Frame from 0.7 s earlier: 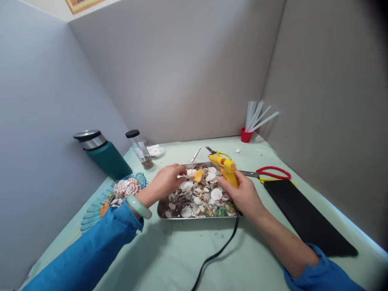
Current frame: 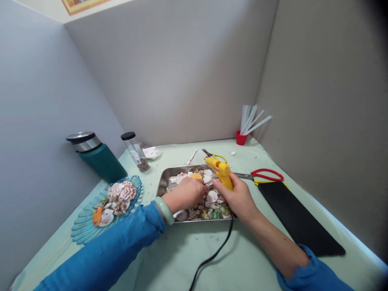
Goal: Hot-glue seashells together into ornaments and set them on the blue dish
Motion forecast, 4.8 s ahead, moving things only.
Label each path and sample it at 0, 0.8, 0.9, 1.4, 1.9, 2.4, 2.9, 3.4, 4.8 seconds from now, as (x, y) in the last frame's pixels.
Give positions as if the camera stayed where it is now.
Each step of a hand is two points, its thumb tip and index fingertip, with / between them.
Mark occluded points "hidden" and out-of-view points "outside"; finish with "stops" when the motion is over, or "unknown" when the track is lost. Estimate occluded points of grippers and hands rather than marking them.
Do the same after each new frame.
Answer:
left hand: (200, 194)/(202, 196) (178, 204)/(180, 205) (182, 208)/(188, 206) (192, 197)/(195, 194) (189, 199)/(191, 196) (189, 200)/(191, 198) (180, 197)/(184, 193) (175, 210)/(179, 206) (174, 197)/(177, 198)

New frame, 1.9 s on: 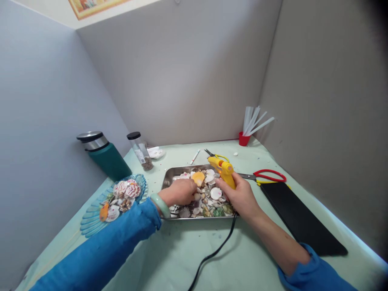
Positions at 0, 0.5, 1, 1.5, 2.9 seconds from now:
left hand: (192, 198)/(194, 195) (192, 198)/(194, 196) (184, 195)/(187, 191) (179, 207)/(182, 204) (178, 195)/(180, 196)

